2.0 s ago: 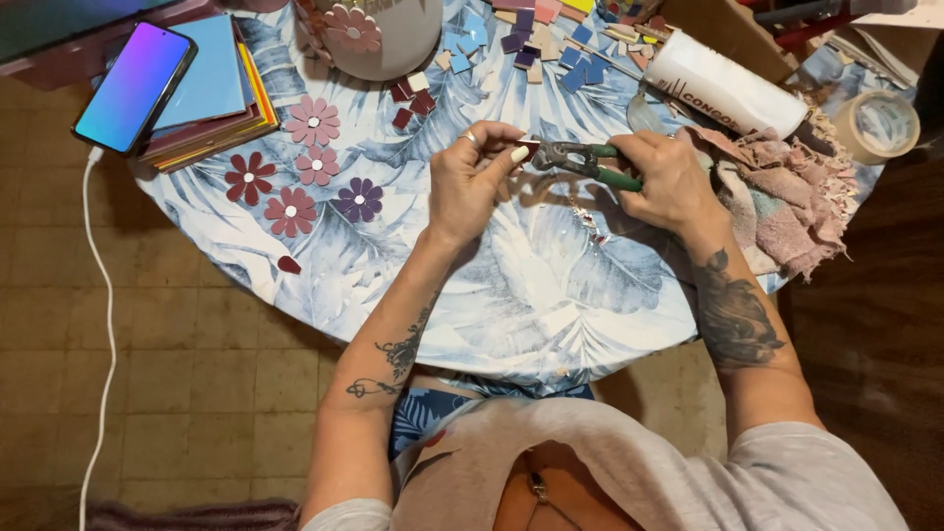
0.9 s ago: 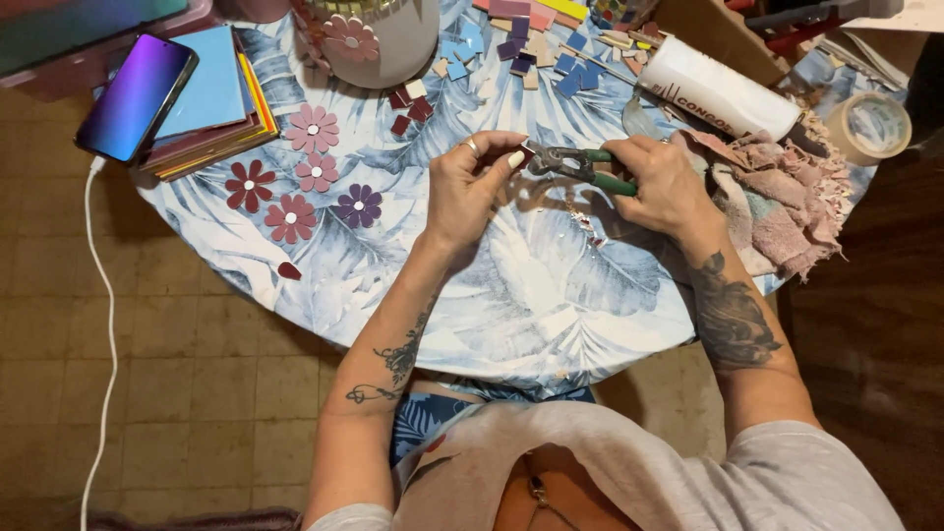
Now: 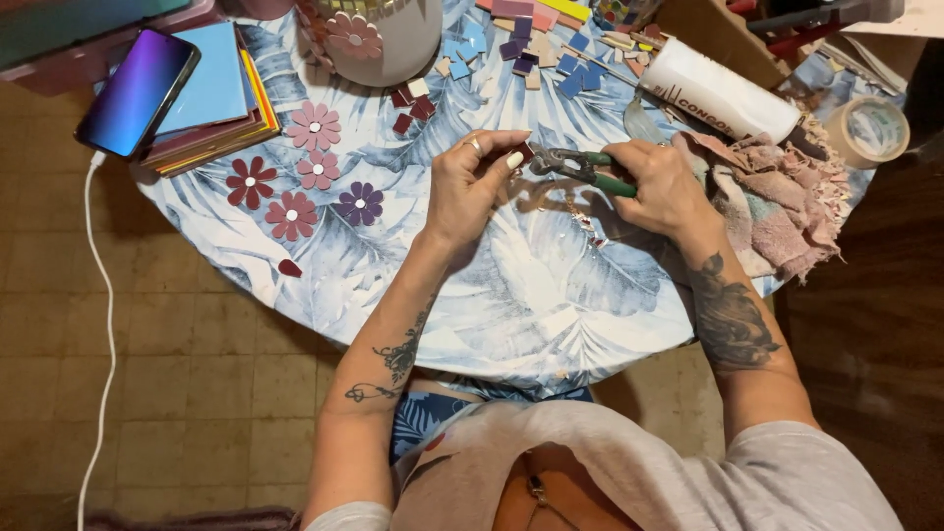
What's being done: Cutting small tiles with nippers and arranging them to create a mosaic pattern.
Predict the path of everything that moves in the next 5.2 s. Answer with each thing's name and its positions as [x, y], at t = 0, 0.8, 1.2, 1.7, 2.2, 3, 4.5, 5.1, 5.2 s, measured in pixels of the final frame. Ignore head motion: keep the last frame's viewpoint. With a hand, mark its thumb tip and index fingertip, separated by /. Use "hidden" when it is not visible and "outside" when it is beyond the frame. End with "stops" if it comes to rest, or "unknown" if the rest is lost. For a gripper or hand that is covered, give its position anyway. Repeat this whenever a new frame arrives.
left hand: [514, 156]/[524, 133] [516, 159]/[530, 140] [516, 160]/[531, 141] [520, 165]/[528, 157] [519, 167]/[528, 158] [514, 165]/[531, 157] [520, 158]/[524, 144] stops

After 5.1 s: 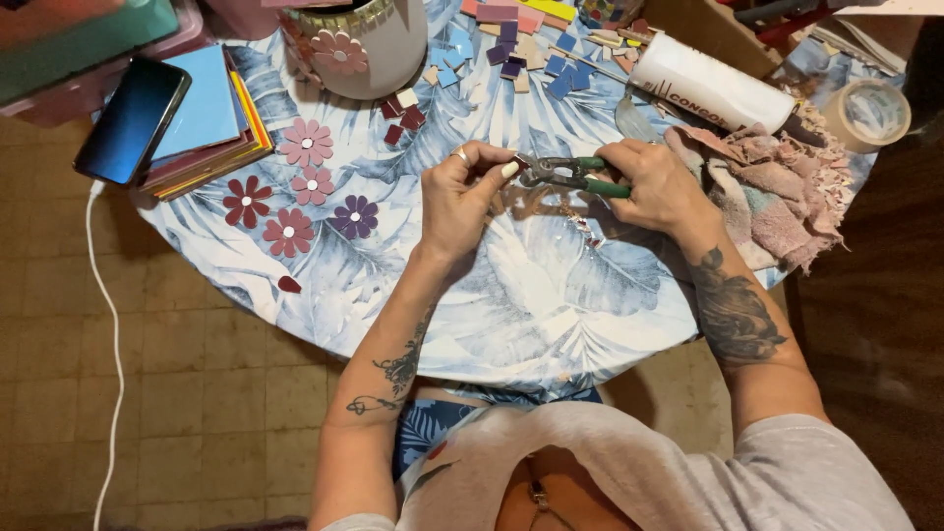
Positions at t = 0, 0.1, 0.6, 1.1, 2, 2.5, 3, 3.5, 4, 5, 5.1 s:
left hand: [512, 166]/[515, 152] [512, 166]/[516, 155] [512, 167]/[516, 155] [514, 166]/[517, 153] [513, 162]/[520, 152] [510, 163]/[511, 177] [508, 160]/[511, 182] [501, 159]/[508, 185] [510, 170]/[509, 189] stops
right hand: [595, 177]/[597, 161] [594, 183]/[596, 163] [594, 179]/[596, 166] [597, 184]/[612, 183] [597, 184]/[596, 168] [593, 185]/[591, 168] [594, 184]/[592, 167] [590, 187]/[591, 168] [590, 190]/[590, 168] [590, 195]/[591, 181] [589, 192]/[601, 186]

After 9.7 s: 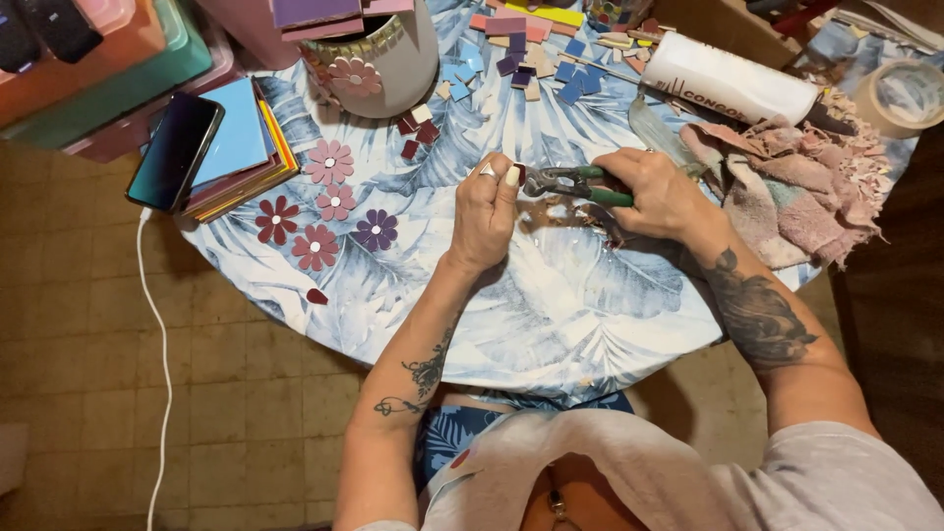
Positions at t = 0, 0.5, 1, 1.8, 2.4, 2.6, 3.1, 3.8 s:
small rounded maroon tile piece: [519, 174] [519, 174] [516, 173] [529, 181] [531, 188] stops
left hand: [508, 169]/[514, 192] [507, 171]/[514, 195] [501, 171]/[512, 194] [519, 175]/[519, 199] [526, 181]/[519, 203] stops

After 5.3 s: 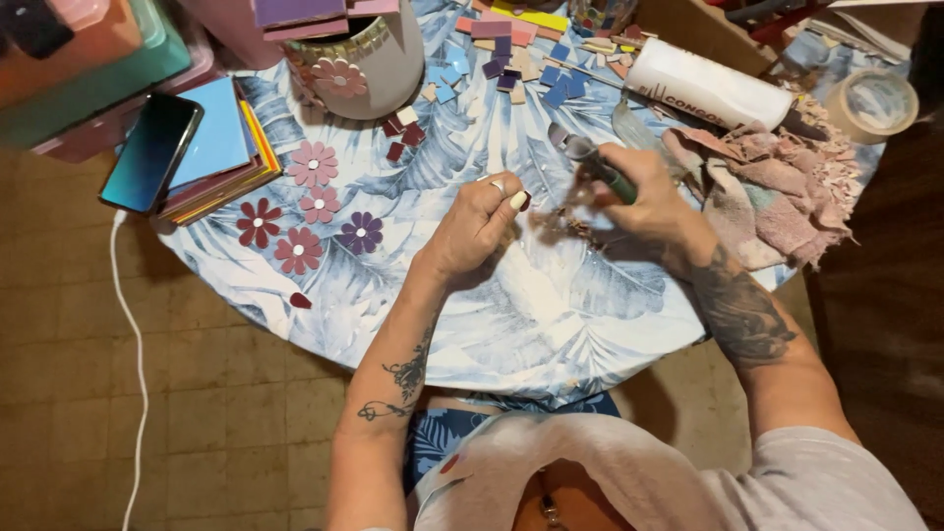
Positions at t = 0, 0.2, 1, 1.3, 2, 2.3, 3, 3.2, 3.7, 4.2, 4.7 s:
green-handled tile nippers: [593, 159] [593, 185] [580, 197] [580, 183] [563, 186] stops
small rounded maroon tile piece: [525, 202] [546, 212] hidden hidden [505, 180] [506, 183] stops
left hand: [519, 192]/[516, 215] [540, 206]/[527, 228] [547, 188]/[534, 229] [528, 191]/[529, 214] [497, 174]/[494, 201] [497, 178]/[497, 206] stops
right hand: [583, 196]/[581, 185] [557, 215]/[555, 195] [544, 228]/[552, 183] [564, 201]/[567, 165] [592, 206]/[582, 179] [593, 206]/[584, 185] [596, 208]/[583, 184] [596, 206]/[585, 184] [593, 200]/[589, 189] [592, 202]/[579, 177] [594, 206]/[582, 188]

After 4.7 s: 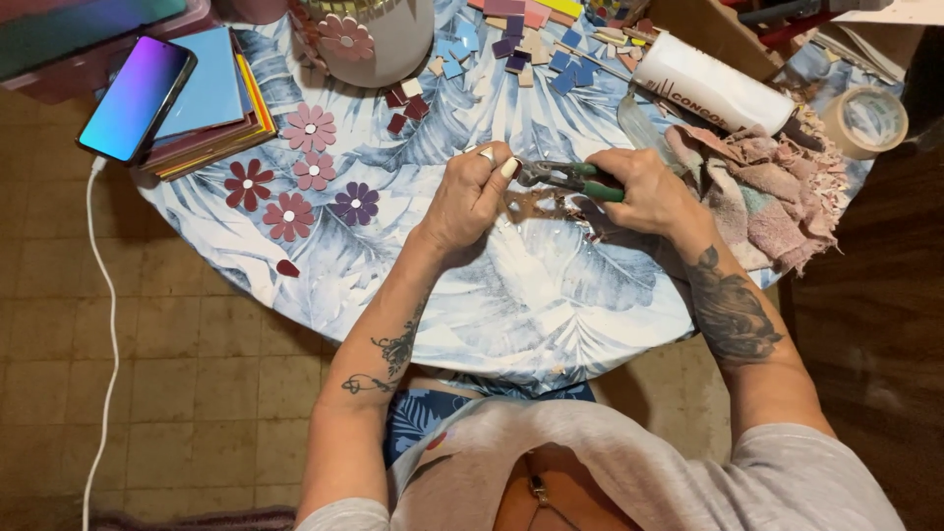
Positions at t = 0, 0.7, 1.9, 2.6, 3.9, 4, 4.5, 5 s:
green-handled tile nippers: [569, 177] [568, 173] [591, 137] [595, 135] [594, 141] [593, 140] [594, 145] [589, 147]
small rounded maroon tile piece: [516, 167] [514, 159] [508, 155] [509, 152] [312, 287] stops
maroon teardrop petal tile: [288, 268] [288, 268] [288, 268] [288, 268] hidden hidden [282, 276] [301, 292]
left hand: [509, 159]/[506, 184] [506, 153]/[503, 181] [500, 151]/[507, 143] [490, 172]/[505, 123] [323, 290]/[293, 250] [314, 299]/[274, 259] [288, 299]/[267, 283] [304, 314]/[285, 286]
right hand: [595, 196]/[584, 177] [591, 190]/[580, 166] [602, 166]/[597, 139] [603, 163]/[600, 134] [582, 167]/[595, 146] [586, 169]/[595, 143] [590, 168]/[597, 149] [586, 169]/[586, 149]

